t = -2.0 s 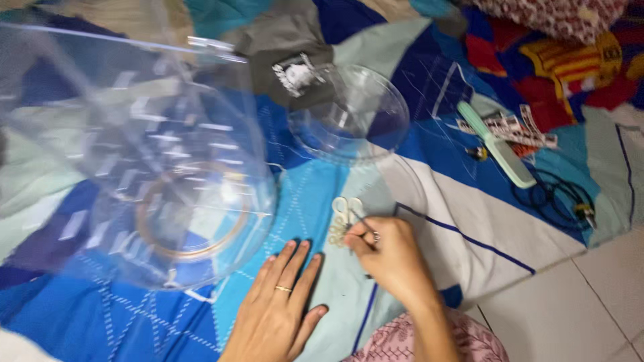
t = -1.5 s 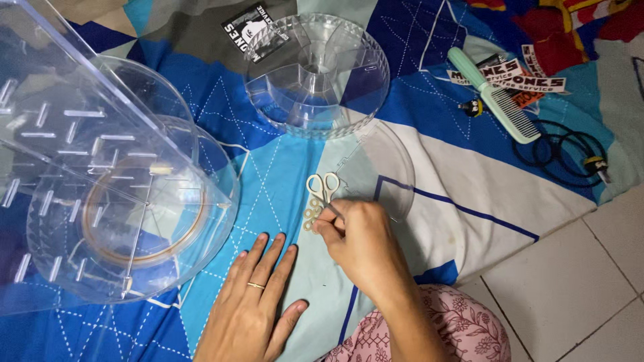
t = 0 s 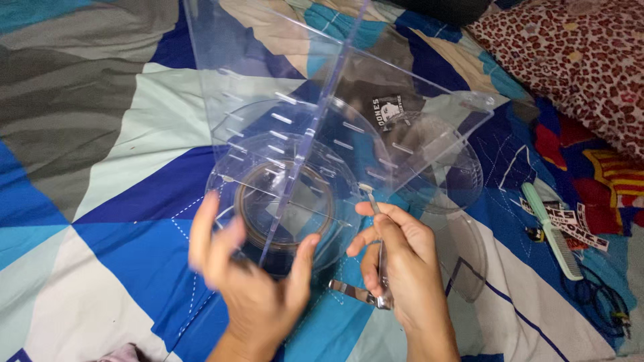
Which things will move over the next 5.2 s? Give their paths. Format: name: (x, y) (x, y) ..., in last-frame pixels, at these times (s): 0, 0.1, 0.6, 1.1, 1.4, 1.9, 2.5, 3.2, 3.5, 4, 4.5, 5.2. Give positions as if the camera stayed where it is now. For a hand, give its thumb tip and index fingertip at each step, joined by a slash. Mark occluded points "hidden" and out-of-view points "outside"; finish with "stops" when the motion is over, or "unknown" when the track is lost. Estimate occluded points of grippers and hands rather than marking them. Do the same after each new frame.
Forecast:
clear plastic rotating organizer stand: (300, 151) (300, 151) (301, 149) (300, 149) (302, 149) (304, 166) (304, 166) (304, 166) (304, 166) (304, 166) (308, 151) (303, 145)
metal nail clipper with fold-out file: (382, 277) (382, 276) (373, 271) (384, 273) (386, 283) (396, 221) (389, 231) (423, 284) (417, 289) (419, 313) (366, 256) (368, 283)
clear plastic quarter-circle shelf: (352, 136) (352, 136) (352, 136) (352, 136) (352, 136) (352, 136) (352, 136) (352, 136) (352, 136) (352, 136) (352, 136) (361, 192)
small translucent rubber ring: (365, 187) (365, 187) (365, 185) (359, 185) (365, 191) (365, 191) (372, 198) (398, 273) (395, 277) hidden hidden hidden
left hand: (305, 236)/(237, 225) (306, 230)/(249, 182) (287, 229)/(286, 172) (283, 239)/(291, 169) (284, 227)/(283, 191) (360, 311)/(343, 282) (365, 310)/(326, 255) (336, 297)/(289, 262) (353, 318)/(307, 265) (368, 290)/(336, 244) (354, 249)/(323, 202) (298, 244)/(274, 199)
right hand: (383, 214)/(362, 210) (381, 212)/(361, 208) (375, 210)/(355, 205) (373, 209)/(354, 208) (377, 225)/(362, 222) (355, 193)/(377, 195) (374, 205)/(376, 200) (403, 277)/(402, 276) (399, 278)/(396, 273) (441, 246)/(419, 249) (367, 189)/(360, 192) (371, 212)/(357, 215)

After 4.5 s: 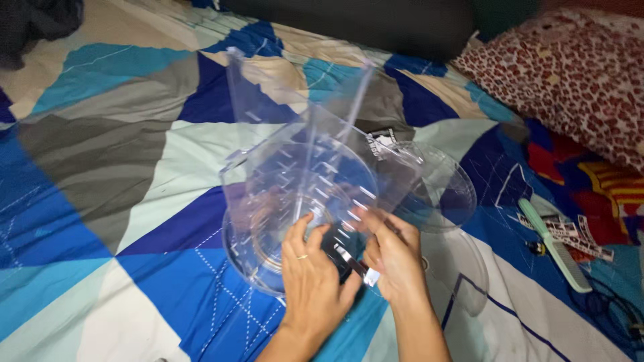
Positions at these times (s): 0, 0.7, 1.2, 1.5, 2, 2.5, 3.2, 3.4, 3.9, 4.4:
clear plastic rotating organizer stand: (307, 181) (304, 176) (306, 181) (301, 178) (291, 207) stops
metal nail clipper with fold-out file: (368, 274) (372, 300) (365, 307) (396, 318) (518, 344) (493, 288) (483, 284) (482, 280) (524, 307) (399, 297)
clear plastic quarter-circle shelf: (352, 191) (350, 211) (353, 221) (379, 236) (494, 266) (472, 281) (453, 282) (450, 282) (457, 270) (457, 270)
left hand: (356, 267)/(323, 224) (305, 266)/(281, 225) (297, 266)/(289, 211) (295, 266)/(264, 226) (408, 315)/(410, 292) (425, 266)/(424, 254) (406, 277)/(410, 265) (410, 275)/(413, 262) (405, 296)/(415, 271) (334, 290)/(334, 253)
right hand: (364, 212)/(359, 215) (369, 232)/(357, 236) (369, 241)/(354, 244) (401, 252)/(385, 254) (520, 276)/(501, 271) (482, 279)/(488, 287) (468, 282)/(479, 284) (467, 279)/(478, 283) (515, 280)/(502, 280) (398, 249)/(374, 245)

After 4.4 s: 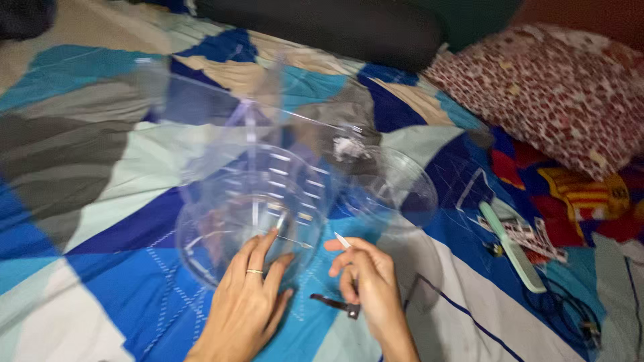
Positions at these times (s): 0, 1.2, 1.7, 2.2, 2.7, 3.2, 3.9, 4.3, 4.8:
clear plastic rotating organizer stand: (252, 181) (262, 173) (261, 168) (264, 167) (265, 176) (258, 173) (243, 194) (243, 194) (253, 185)
metal nail clipper with fold-out file: (353, 297) (283, 284) (283, 282) (296, 286) (295, 224) (316, 237) (382, 298) (386, 305) (350, 327)
small translucent rubber ring: (275, 209) (269, 205) (268, 205) (268, 208) (270, 209) (284, 220) (361, 287) (362, 289) hidden
left hand: (287, 289)/(287, 252) (241, 243)/(244, 241) (238, 244)/(243, 238) (240, 241)/(245, 231) (240, 244)/(243, 229) (238, 238)/(219, 212) (311, 324)/(313, 290) (303, 314)/(301, 280) (296, 289)/(283, 252)
right hand: (353, 249)/(331, 245) (292, 227)/(278, 224) (287, 221)/(273, 224) (294, 228)/(285, 234) (270, 214)/(290, 216) (295, 224)/(301, 224) (364, 293)/(365, 292) (362, 293)/(367, 295) (346, 273)/(339, 256)

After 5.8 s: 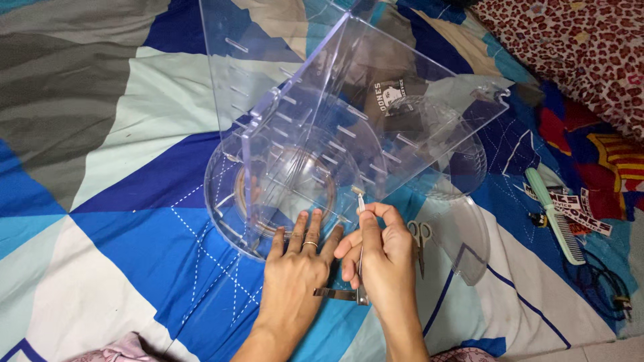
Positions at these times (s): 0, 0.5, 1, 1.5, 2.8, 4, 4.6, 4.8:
clear plastic rotating organizer stand: (307, 136) (310, 139) (309, 138) (306, 139) (284, 157) (303, 137) (308, 126) (302, 128)
metal nail clipper with fold-out file: (361, 280) (349, 284) (376, 280) (391, 228) (425, 263) (387, 245) (384, 266) (411, 268)
clear plastic quarter-circle shelf: (350, 139) (350, 139) (350, 139) (350, 139) (350, 139) (362, 171) (374, 196) (397, 217)
small translucent rubber ring: (358, 190) (359, 189) (356, 194) (356, 192) (400, 262) hidden hidden hidden
left hand: (323, 260)/(336, 225) (327, 262)/(334, 238) (324, 255)/(337, 227) (327, 254)/(334, 226) (348, 289)/(353, 266) (328, 246)/(309, 215) (305, 245)/(291, 202) (310, 243)/(290, 203)
right hand: (367, 212)/(358, 215) (360, 206)/(343, 210) (361, 208)/(354, 214) (350, 205)/(369, 205) (403, 262)/(404, 261) (385, 184)/(383, 179) (390, 207)/(387, 205) (431, 220)/(426, 216)

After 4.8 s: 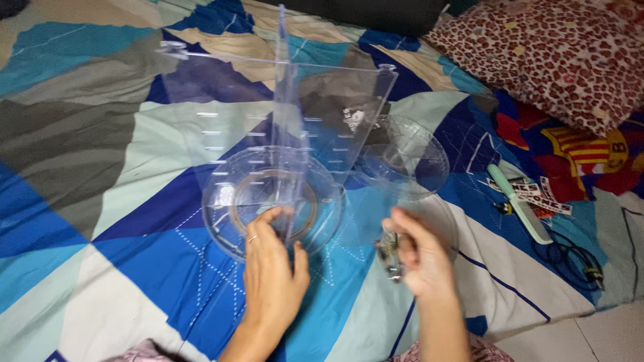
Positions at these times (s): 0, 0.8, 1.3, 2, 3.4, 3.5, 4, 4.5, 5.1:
clear plastic rotating organizer stand: (282, 151) (234, 198) (234, 198) (234, 198) (262, 141) (257, 139) (268, 150) (270, 170) (239, 173)
metal nail clipper with fold-out file: (392, 261) (451, 262) (444, 262) (474, 264) (428, 261) (425, 261) (426, 258) (384, 290) (345, 295)
clear plastic quarter-circle shelf: (367, 213) (424, 238) (428, 242) (431, 244) hidden hidden hidden (428, 223) (428, 223)
left hand: (296, 245)/(275, 211) (390, 275)/(380, 246) (412, 269)/(390, 219) (406, 258)/(398, 222) (301, 250)/(290, 242) (298, 242)/(285, 235) (275, 208)/(257, 209) (250, 214)/(236, 209) (177, 229)/(179, 191)
right hand: (403, 215)/(400, 214) (444, 228)/(447, 227) (442, 227)/(445, 225) (449, 262)/(451, 256) (429, 224)/(422, 203) (424, 221)/(418, 200) (436, 223)/(431, 194) (393, 254)/(368, 230) (347, 258)/(342, 229)

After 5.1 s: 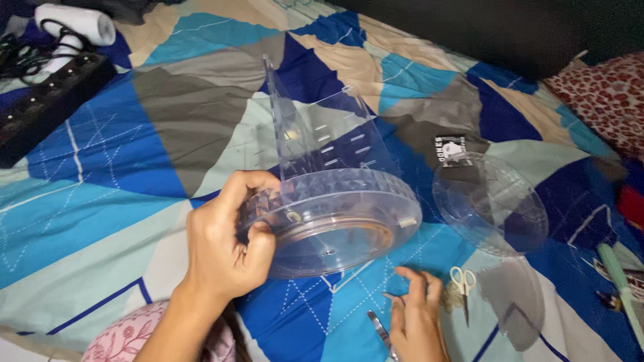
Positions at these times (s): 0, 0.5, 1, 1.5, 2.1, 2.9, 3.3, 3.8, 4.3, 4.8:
clear plastic rotating organizer stand: (322, 181) (310, 179) (322, 184) (325, 182) (334, 180) (333, 185) (332, 188) (338, 188) (336, 193) (316, 210)
metal nail clipper with fold-out file: (387, 340) (418, 326) (346, 255) (357, 255) (382, 259) (379, 261) (426, 304) (399, 284) (426, 289) (496, 323)
small translucent rubber ring: (294, 216) (294, 216) (311, 221) (327, 220) (357, 234) (354, 241) (350, 239) (348, 241) (387, 256) (468, 292)
left hand: (260, 221)/(272, 186) (277, 225)/(288, 186) (297, 212)/(297, 200) (310, 216)/(311, 189) (338, 228)/(334, 197) (343, 226)/(336, 200) (337, 227)/(328, 199) (335, 230)/(324, 202) (294, 232)/(322, 209) (373, 282)/(390, 243)
right hand: (400, 300)/(404, 269) (442, 294)/(436, 286) (354, 267)/(347, 244) (365, 262)/(361, 244) (389, 274)/(380, 261) (383, 265)/(367, 260) (386, 279)/(389, 264) (353, 251)/(360, 242) (394, 266)/(398, 258) (474, 298)/(470, 297)

